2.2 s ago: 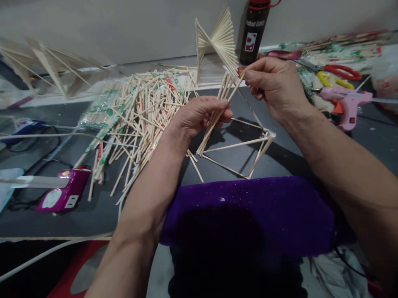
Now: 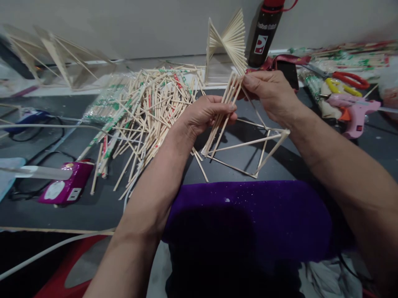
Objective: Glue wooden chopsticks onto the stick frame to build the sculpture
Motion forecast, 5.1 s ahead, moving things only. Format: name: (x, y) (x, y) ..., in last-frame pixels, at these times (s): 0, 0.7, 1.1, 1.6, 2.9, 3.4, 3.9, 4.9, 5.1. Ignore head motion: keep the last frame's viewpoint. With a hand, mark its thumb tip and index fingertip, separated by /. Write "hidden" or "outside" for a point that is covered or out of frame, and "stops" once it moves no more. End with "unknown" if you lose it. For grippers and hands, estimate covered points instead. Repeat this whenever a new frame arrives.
wooden stick frame: (244, 135) (244, 134) (244, 134) (245, 135) (246, 135) (246, 133) (246, 134) (249, 131) (251, 130)
left hand: (237, 108)/(233, 111) (236, 108)/(233, 111) (237, 108)/(234, 110) (239, 110)/(235, 111) (239, 110)/(234, 112) (240, 109)/(235, 112) (240, 110)/(235, 111) (234, 120)/(232, 123) (228, 128)/(227, 127)

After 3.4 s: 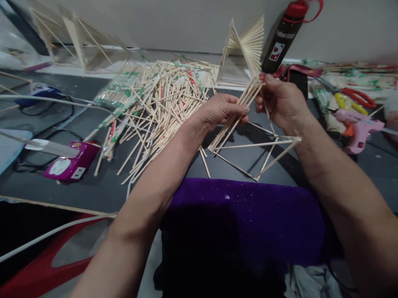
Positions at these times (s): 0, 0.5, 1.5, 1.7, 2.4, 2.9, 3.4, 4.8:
wooden stick frame: (254, 135) (254, 136) (256, 133) (259, 132) (273, 129) (271, 131) (271, 133) (275, 136)
wooden chopstick: (238, 118) (239, 119) (241, 117) (244, 117) (259, 114) (257, 116) stops
left hand: (251, 111)/(246, 114) (250, 112)/(246, 113) (244, 121)/(242, 124) (236, 128)/(236, 127) (246, 147)/(242, 146) (245, 149)/(242, 149) stops
right hand: (261, 73)/(259, 90) (260, 73)/(261, 94) (259, 83)/(259, 94) (264, 83)/(263, 93) (281, 78)/(275, 86) (275, 86)/(274, 91) (275, 84)/(273, 93) (279, 80)/(270, 95)

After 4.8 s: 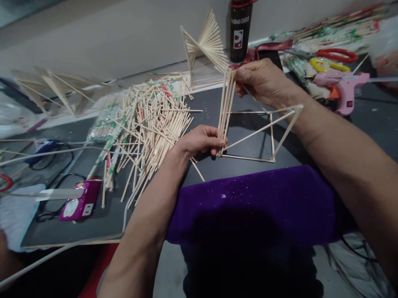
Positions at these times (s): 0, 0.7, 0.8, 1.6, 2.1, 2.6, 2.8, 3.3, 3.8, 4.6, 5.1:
wooden stick frame: (252, 124) (252, 123) (252, 123) (253, 123) (253, 124) (253, 124) (254, 124) (254, 120) (253, 119) (252, 119) (233, 104)
wooden chopstick: (229, 113) (229, 113) (230, 112) (229, 113) (230, 113) (230, 113) (230, 112) (230, 110) (231, 112) (227, 112) (212, 102)
left hand: (227, 145)/(226, 144) (227, 144)/(226, 144) (227, 144)/(225, 144) (227, 144)/(226, 144) (228, 144)/(226, 144) (228, 144)/(226, 144) (228, 145)/(227, 144) (229, 144)/(227, 145) (230, 145)/(229, 145) (227, 141)/(226, 142) (222, 128)/(221, 130)
right hand: (233, 71)/(235, 86) (231, 70)/(235, 85) (231, 70)/(234, 84) (230, 75)/(234, 85) (230, 74)/(236, 87) (230, 75)/(235, 87) (233, 76)/(237, 87) (237, 80)/(236, 87) (234, 78)/(235, 86) (237, 60)/(234, 71) outside

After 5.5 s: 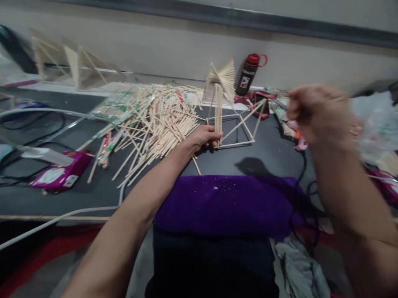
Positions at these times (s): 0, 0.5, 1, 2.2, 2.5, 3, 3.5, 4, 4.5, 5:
pink hot glue gun: (300, 137) (300, 137) (300, 137) (321, 115) (311, 116) (261, 142) (256, 147) (253, 148) stops
right hand: (290, 95)/(285, 98) (234, 144)/(232, 147) (232, 148)/(230, 150) (305, 126)/(309, 129) (304, 127)/(301, 127) (254, 155)/(251, 155) (249, 157)/(249, 165) (247, 156)/(247, 163) (246, 155)/(248, 166) (246, 156)/(255, 170)

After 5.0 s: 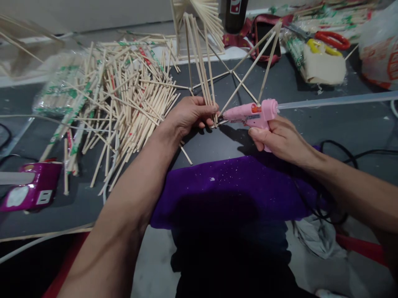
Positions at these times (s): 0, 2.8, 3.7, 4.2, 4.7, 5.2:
pink hot glue gun: (255, 117) (343, 70) stops
right hand: (248, 130)/(262, 148) (283, 98)/(279, 103) (218, 121)/(222, 126) (218, 122)/(223, 125) (220, 121)/(222, 125) (218, 125)/(225, 129)

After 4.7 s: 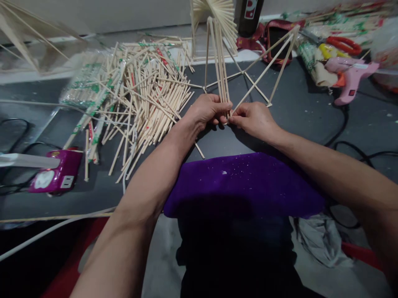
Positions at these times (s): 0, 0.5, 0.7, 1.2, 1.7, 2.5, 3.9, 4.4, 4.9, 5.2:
wooden stick frame: (241, 79) (241, 79) (238, 79) (243, 82) (247, 106) (251, 104) (250, 106) (249, 106) (252, 107) (255, 103)
wooden chopstick: (225, 74) (225, 75) (225, 77) (222, 80) (227, 92) (230, 88) (230, 90) (229, 90) (231, 90) (233, 87)
left hand: (232, 105)/(230, 110) (232, 106)/(229, 111) (232, 106)/(229, 112) (228, 109)/(226, 114) (221, 124)/(219, 124) (222, 123)/(219, 124) (224, 123)/(221, 124) (224, 123)/(220, 124) (224, 124)/(222, 124) (224, 124)/(224, 123)
right hand: (231, 119)/(233, 122) (230, 122)/(236, 126) (244, 98)/(249, 105) (297, 6)/(272, 48) (275, 43)/(275, 52) (242, 31)/(241, 57) (255, 27)/(261, 60) unknown

